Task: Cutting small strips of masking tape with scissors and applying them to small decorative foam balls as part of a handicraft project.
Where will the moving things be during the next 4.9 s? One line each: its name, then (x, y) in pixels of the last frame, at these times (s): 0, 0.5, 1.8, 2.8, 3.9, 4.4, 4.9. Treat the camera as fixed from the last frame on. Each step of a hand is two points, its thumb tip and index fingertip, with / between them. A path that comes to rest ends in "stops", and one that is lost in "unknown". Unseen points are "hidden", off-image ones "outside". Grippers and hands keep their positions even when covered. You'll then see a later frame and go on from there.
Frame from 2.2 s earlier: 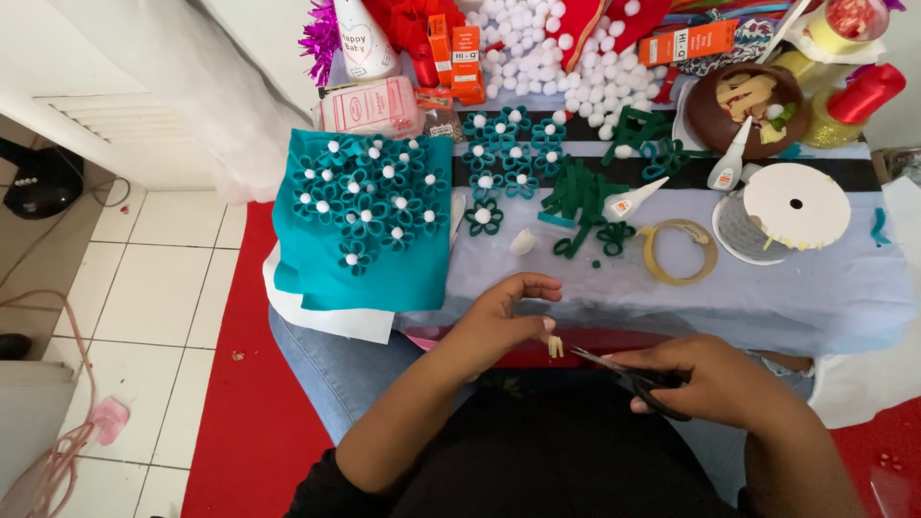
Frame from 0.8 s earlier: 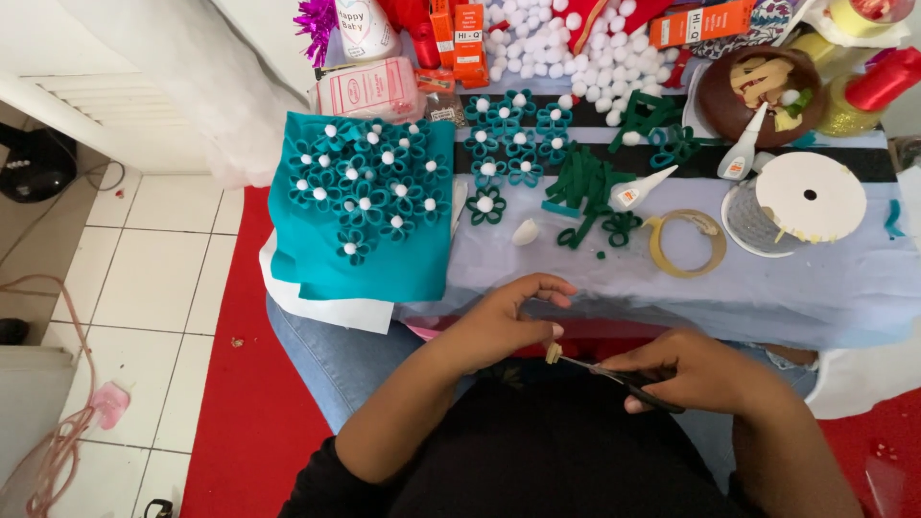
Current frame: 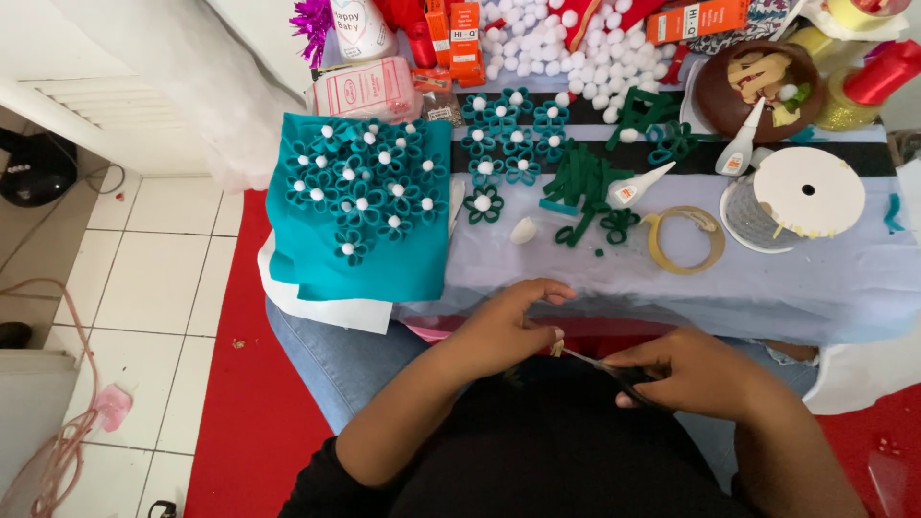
black-handled scissors: (613, 373) (614, 373) (646, 309) (651, 309) (615, 317) (620, 314) (624, 310)
small piece of masking tape: (557, 347) (555, 347) (582, 311) (571, 296) (564, 280) (564, 292) (567, 299)
left hand: (551, 338)/(571, 295) (546, 335)/(569, 294) (547, 311)/(557, 275) (531, 298)/(542, 264) (560, 323)/(555, 276) (557, 330)/(556, 281) (558, 336)/(560, 284)
right hand: (626, 403)/(608, 372) (627, 400)/(604, 373) (601, 331)/(636, 278) (606, 331)/(640, 283) (574, 337)/(607, 290) (585, 337)/(614, 284) (584, 336)/(608, 285)

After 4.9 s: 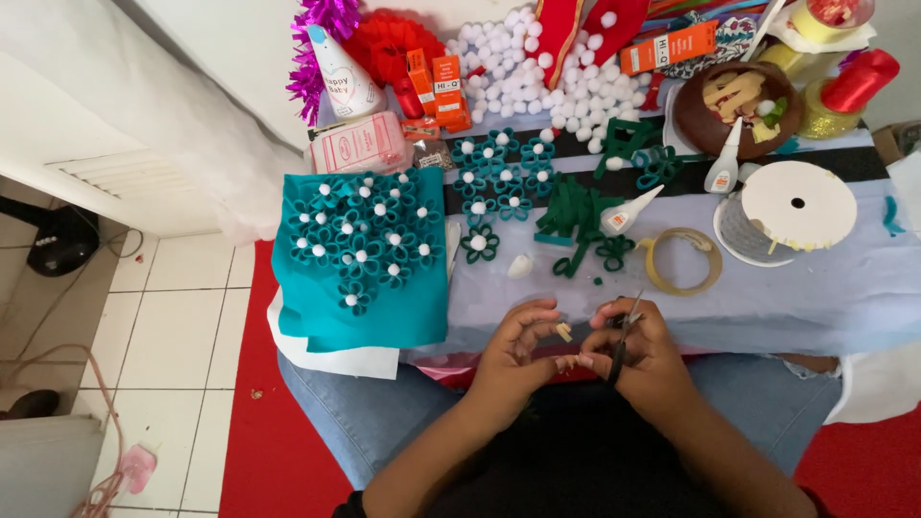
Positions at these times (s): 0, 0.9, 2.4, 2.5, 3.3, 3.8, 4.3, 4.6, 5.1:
black-handled scissors: (623, 337) (624, 338) (647, 326) (641, 322) (637, 322) (632, 331) (633, 328) (587, 379) (586, 377)
small piece of masking tape: (564, 331) (564, 336) (578, 330) (583, 334) (588, 344) (582, 356) (558, 328) (547, 312) (552, 324)
left hand: (559, 368)/(556, 316) (570, 361)/(560, 320) (554, 358)/(557, 315) (557, 360)/(560, 315) (561, 361)/(576, 334) (570, 351)/(570, 339) (547, 331)/(549, 330) (528, 326)/(541, 322) (536, 333)/(548, 332)
right hand: (586, 365)/(605, 312) (580, 365)/(605, 315) (602, 344)/(621, 315) (596, 343)/(617, 312) (594, 345)/(614, 321) (593, 360)/(609, 331) (593, 347)/(609, 320) (573, 417)/(578, 391) (566, 405)/(570, 381)

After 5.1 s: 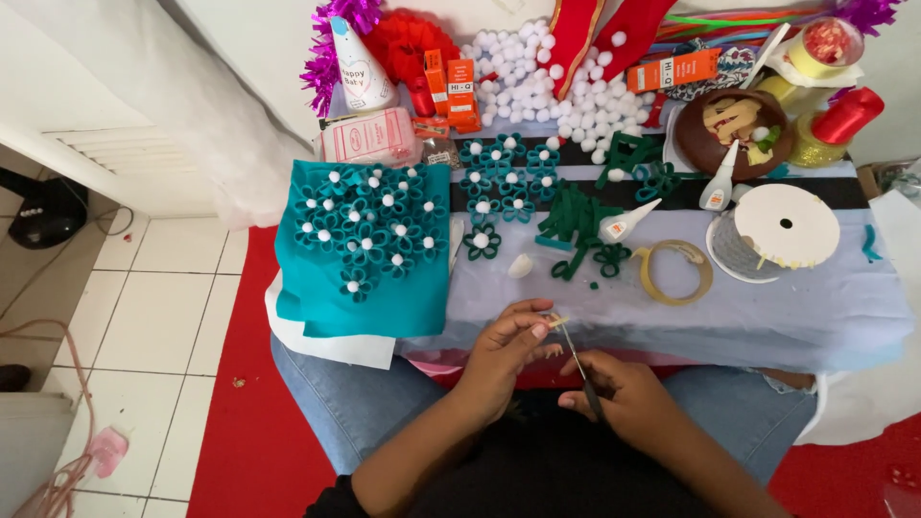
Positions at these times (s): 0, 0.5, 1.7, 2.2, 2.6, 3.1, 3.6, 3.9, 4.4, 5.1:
black-handled scissors: (584, 377) (583, 376) (594, 360) (587, 367) (590, 383) (594, 383) (630, 350) (619, 347) (589, 377) (574, 367)
small piece of masking tape: (557, 322) (558, 322) (561, 327) (557, 331) (554, 336) (561, 338) (557, 319) (559, 323) (550, 303) (563, 305)
left hand: (541, 331)/(552, 330) (542, 331)/(553, 330) (543, 332)/(544, 305) (544, 334)/(545, 305) (542, 336)/(546, 305) (543, 333)/(549, 303) (540, 332)/(552, 319) (542, 336)/(546, 305) (525, 336)/(519, 280) (531, 369)/(529, 280)
right hand: (564, 403)/(568, 381) (562, 400)/(565, 381) (595, 390)/(589, 350) (582, 401)/(584, 358) (583, 412)/(568, 391) (597, 400)/(568, 396) (601, 371)/(602, 339) (590, 370)/(592, 338) (570, 404)/(575, 384) (553, 383)/(552, 381)

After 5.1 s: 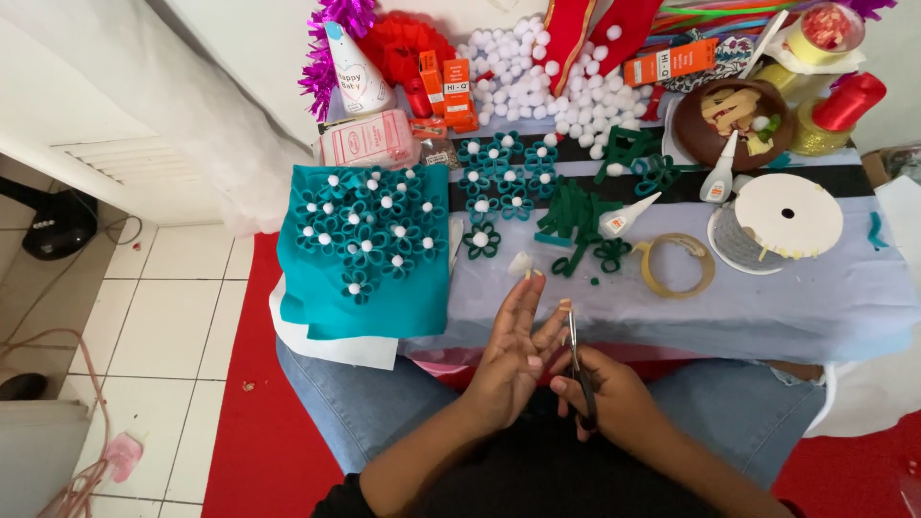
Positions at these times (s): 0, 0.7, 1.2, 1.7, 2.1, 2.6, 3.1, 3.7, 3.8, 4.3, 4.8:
black-handled scissors: (577, 366) (578, 365) (578, 366) (578, 368) (580, 365) (591, 346) (582, 350) (573, 372) (564, 387) (745, 301) (671, 250)
small piece of masking tape: (564, 304) (564, 305) (564, 303) (566, 303) (563, 300) (556, 311) (552, 320) (540, 328) (537, 321) (538, 310) (552, 331)
left hand: (533, 369)/(529, 279) (540, 370)/(538, 283) (543, 369)/(544, 285) (554, 376)/(552, 287) (545, 373)/(548, 289) (533, 321)/(546, 305) (538, 326)/(550, 324) (535, 331)/(542, 331) (529, 324)/(536, 325) (520, 321)/(532, 310) (538, 349)/(548, 329)
right hand: (556, 382)/(555, 380) (553, 378)/(555, 377) (551, 380)/(555, 374) (552, 374)/(559, 378) (554, 377)/(562, 376) (600, 374)/(594, 328) (606, 378)/(585, 335) (565, 406)/(574, 366) (562, 423)/(563, 385) (700, 320)/(742, 280) (660, 274)/(693, 230)

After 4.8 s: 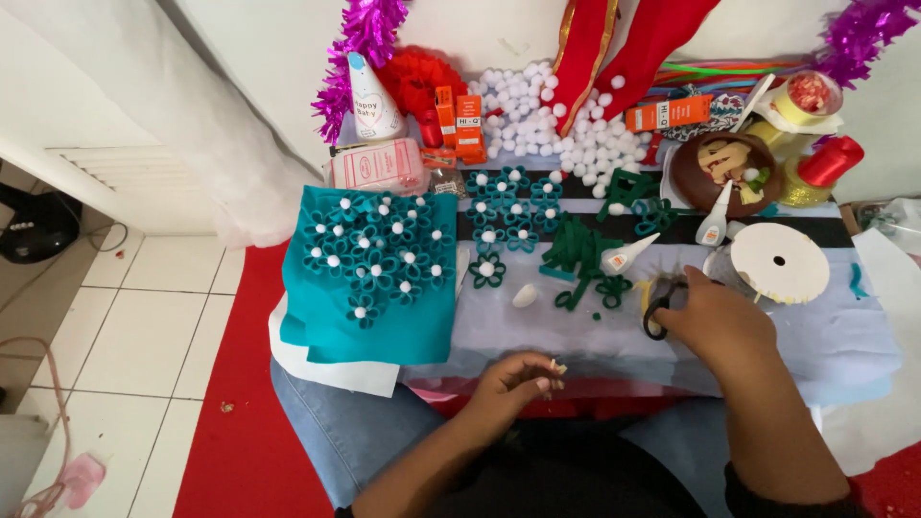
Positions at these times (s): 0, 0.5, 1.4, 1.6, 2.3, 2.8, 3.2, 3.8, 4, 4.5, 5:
small piece of masking tape: (558, 368) (545, 373) (563, 387) (561, 377) (581, 313) (586, 315) (576, 313) (518, 323) (526, 319) hidden hidden
dark green felt strip: hidden hidden hidden hidden (585, 291) (589, 297) (615, 302) (547, 328) (543, 330) (550, 333) (541, 331)
left hand: (544, 386)/(554, 366) (529, 389)/(539, 374) (539, 394)/(558, 388) (536, 384)/(555, 379) (567, 323)/(578, 312) (575, 328)/(582, 314) (576, 335)/(580, 313) (508, 319)/(503, 291) (520, 327)/(508, 296) (527, 335)/(531, 304) (530, 333)/(534, 296)
right hand: (662, 318)/(692, 277) (675, 301)/(693, 284) (570, 247)/(585, 241) (571, 248)/(579, 248) (587, 296)/(593, 290) (588, 295)/(601, 278) (619, 301)/(642, 283) (547, 315)/(538, 318) (545, 321)/(534, 320) stops

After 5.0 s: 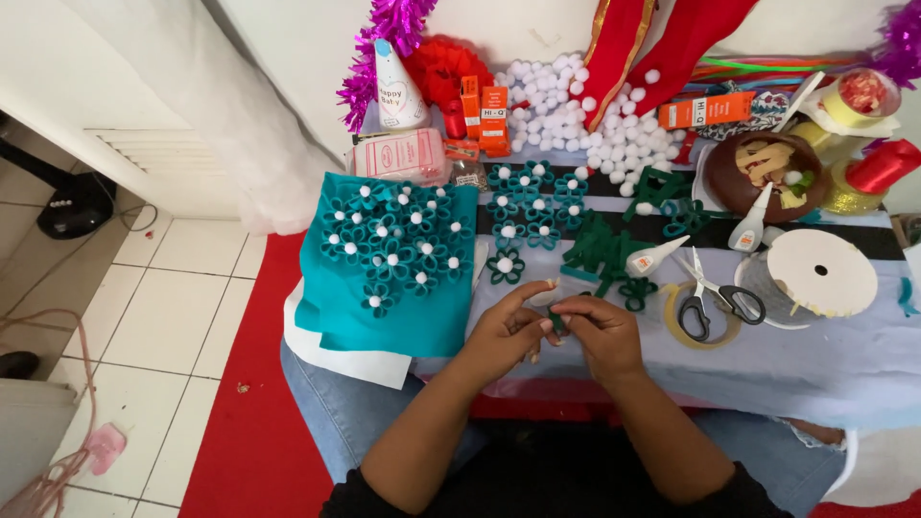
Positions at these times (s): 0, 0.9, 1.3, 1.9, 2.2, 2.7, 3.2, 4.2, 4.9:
small piece of masking tape: hidden (531, 299) (532, 306) (528, 288) (521, 285) stops
dark green felt strip: (557, 322) (555, 316) (565, 321) (532, 330) (531, 334) (516, 330) (522, 331) stops
left hand: (545, 324)/(552, 287) (530, 318)/(516, 282) (518, 328)/(502, 287) (529, 338)/(501, 290) (527, 334)/(504, 294) (509, 319)/(510, 292) (512, 321)/(521, 300) (520, 326)/(517, 299) (521, 334)/(514, 303)
right hand: (563, 316)/(557, 309) (559, 317)/(574, 293) (573, 330)/(580, 299) (538, 344)/(547, 307) (537, 351)/(545, 315) (536, 358)/(557, 318) (534, 348)/(533, 339) (537, 347)/(534, 325) (545, 343)/(536, 332)

